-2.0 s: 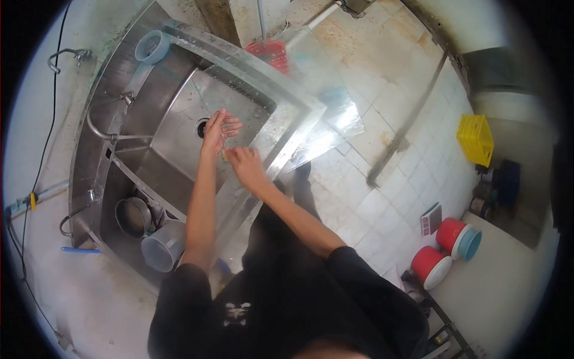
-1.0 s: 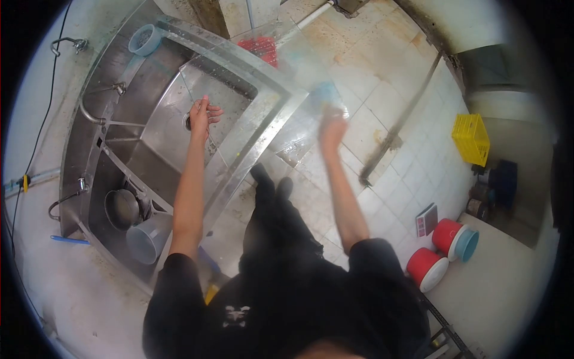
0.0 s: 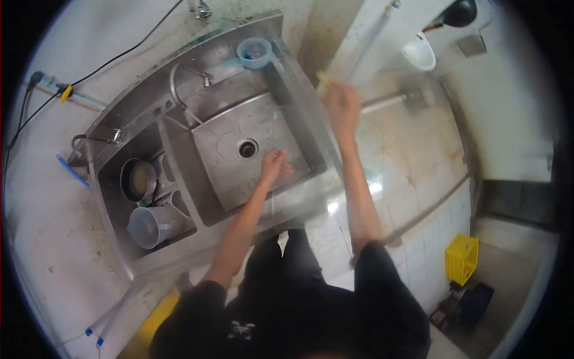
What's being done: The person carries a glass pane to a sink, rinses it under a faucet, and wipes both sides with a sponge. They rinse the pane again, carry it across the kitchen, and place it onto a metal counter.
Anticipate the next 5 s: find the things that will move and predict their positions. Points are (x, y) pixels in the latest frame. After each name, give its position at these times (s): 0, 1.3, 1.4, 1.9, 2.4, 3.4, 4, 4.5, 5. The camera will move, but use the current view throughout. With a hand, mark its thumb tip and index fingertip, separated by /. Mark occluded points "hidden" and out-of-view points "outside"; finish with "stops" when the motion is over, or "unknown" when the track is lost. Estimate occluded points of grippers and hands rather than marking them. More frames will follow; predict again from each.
clear glass pane: (325, 151) (273, 133) (267, 134) (250, 137) (256, 138) (232, 141) (202, 143) (206, 142) (209, 142)
yellow sponge: (322, 82) (248, 52) stops
left hand: (285, 150)/(283, 157) (224, 148)/(225, 158) (216, 151)/(218, 160) (211, 154)/(215, 162) (231, 140)/(239, 150) (220, 124)/(225, 122) (189, 102)/(196, 102) (190, 104)/(205, 105) (190, 103)/(205, 104)
right hand: (334, 92)/(336, 85) (330, 126)/(337, 135) (316, 117)/(325, 127) (295, 119)/(305, 129) (249, 149)/(252, 140) (224, 154)/(222, 131) (189, 128)/(201, 118) (201, 106)/(199, 111) (197, 105)/(197, 111)

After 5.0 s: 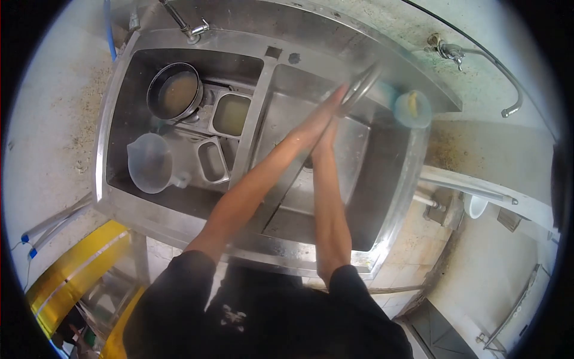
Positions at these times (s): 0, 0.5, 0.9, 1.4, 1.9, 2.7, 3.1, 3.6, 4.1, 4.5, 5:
clear glass pane: (312, 151) (308, 151) (307, 155) (309, 159) (306, 150) (303, 150) (291, 144) (297, 145) (315, 152) stops
left hand: (336, 97)/(337, 104) (337, 97)/(340, 101) (337, 110)/(338, 118) (331, 113)/(336, 114) (334, 98)/(342, 103) (330, 103)/(331, 101) (320, 99)/(324, 106) (320, 102)/(324, 103) (348, 105)/(342, 99) (339, 101)/(337, 100) (328, 98)/(341, 98)
right hand: (342, 109)/(325, 105) (345, 106)/(327, 101) (337, 115)/(319, 109) (335, 117)/(322, 112) (333, 108)/(321, 104) (335, 116)/(334, 110) (327, 106)/(327, 96) (329, 108)/(323, 101) (345, 115)/(338, 106) (352, 109)/(342, 99) (348, 106)/(334, 98)

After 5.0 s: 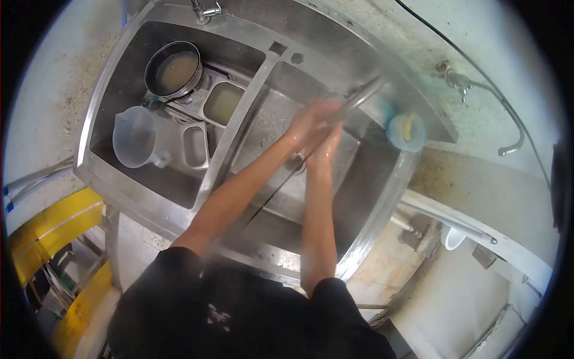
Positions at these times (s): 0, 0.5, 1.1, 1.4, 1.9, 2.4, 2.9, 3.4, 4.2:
clear glass pane: (300, 154) (295, 158) (295, 161) (295, 159) (294, 167) (295, 168) (295, 163) (287, 167) (299, 167)
left hand: (322, 104)/(335, 106) (323, 124)/(334, 125) (323, 114)/(331, 113) (317, 108)/(328, 109) (270, 169)/(271, 171) (276, 165)/(273, 163) (309, 117)/(318, 117) (294, 138)/(310, 140) (310, 117)/(322, 119)
right hand: (341, 115)/(328, 105) (343, 120)/(331, 113) (346, 119)/(337, 110) (347, 115)/(336, 107) (349, 121)/(339, 116) (347, 124)/(339, 119) (349, 121)/(340, 109) stops

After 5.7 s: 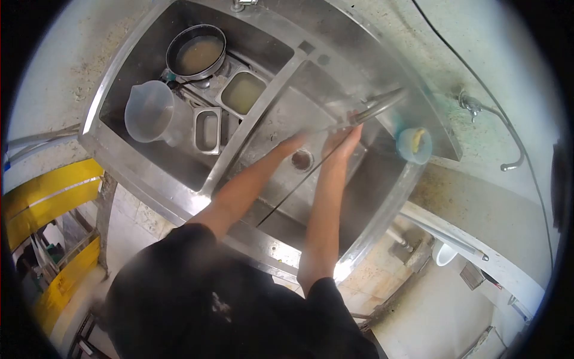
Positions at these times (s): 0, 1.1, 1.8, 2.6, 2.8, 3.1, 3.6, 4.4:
clear glass pane: (309, 157) (313, 150) (301, 154) (305, 166) (304, 160) (305, 174) (319, 189) (347, 194)
left hand: (311, 134)/(309, 134) (316, 134)/(308, 125) (308, 162)/(304, 141) (316, 177)/(314, 155) (303, 264)/(308, 252) (295, 191)/(303, 188) (297, 165)/(304, 160) (307, 144)/(311, 159)
right hand: (360, 119)/(353, 111) (357, 120)/(352, 111) (356, 107)/(348, 99) (335, 137)/(330, 135) (330, 142)/(330, 141) (329, 162)/(329, 161) (364, 211)/(357, 202) (354, 230)/(353, 226)

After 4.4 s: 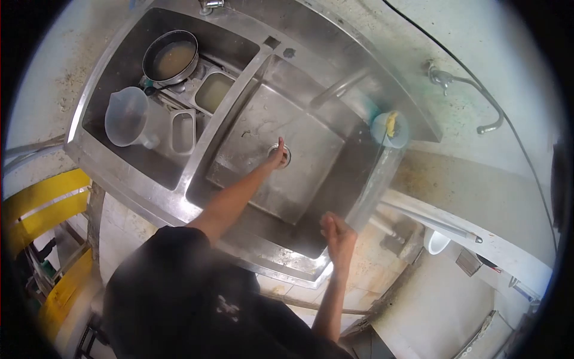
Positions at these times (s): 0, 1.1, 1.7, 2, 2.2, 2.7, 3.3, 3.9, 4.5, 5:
clear glass pane: (323, 184) (281, 159) (266, 149) (275, 149) (287, 158) (281, 154) (269, 160) (274, 165) (268, 156) (275, 165)
left hand: (281, 138)/(286, 154) (290, 115)/(297, 121) (297, 97)/(305, 101) (306, 109)/(309, 110) (305, 111)/(310, 113) (302, 97)/(313, 101) (297, 131)/(306, 126) (299, 131)/(306, 124) (311, 91)/(317, 96) (267, 158)/(266, 159)
right hand: (329, 219)/(329, 215) (308, 128)/(294, 115) (316, 108)/(309, 98) (329, 119)/(319, 100) (332, 119)/(317, 109) (323, 114)/(312, 103) (323, 112)/(318, 106) (326, 112)/(319, 106) (318, 108)/(307, 98) (326, 110)/(316, 102)

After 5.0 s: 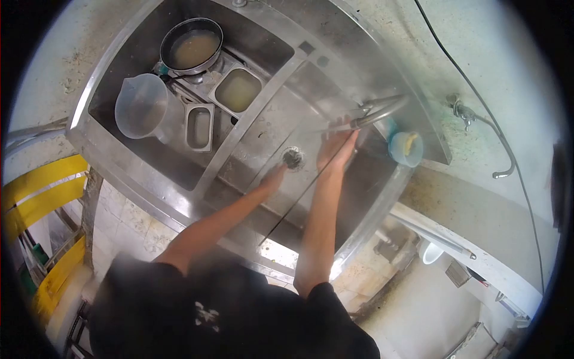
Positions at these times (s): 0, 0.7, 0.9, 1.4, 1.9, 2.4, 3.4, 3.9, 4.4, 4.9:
clear glass pane: (298, 172) (288, 160) (294, 161) (311, 160) (303, 153) (310, 187) (391, 296) outside (112, 333) hidden
left hand: (288, 163)/(284, 163) (311, 127)/(311, 133) (331, 120)/(325, 121) (324, 158)/(326, 134) (295, 197)/(291, 179) (312, 231)/(323, 213) unknown
right hand: (359, 128)/(347, 117) (342, 114)/(329, 108) (345, 109)/(330, 107) (368, 106)/(354, 97) (308, 139)/(293, 138) (287, 166)/(282, 157) (431, 238)/(426, 227) (431, 298)/(427, 287) (371, 298)/(364, 275) (27, 270)/(29, 258)

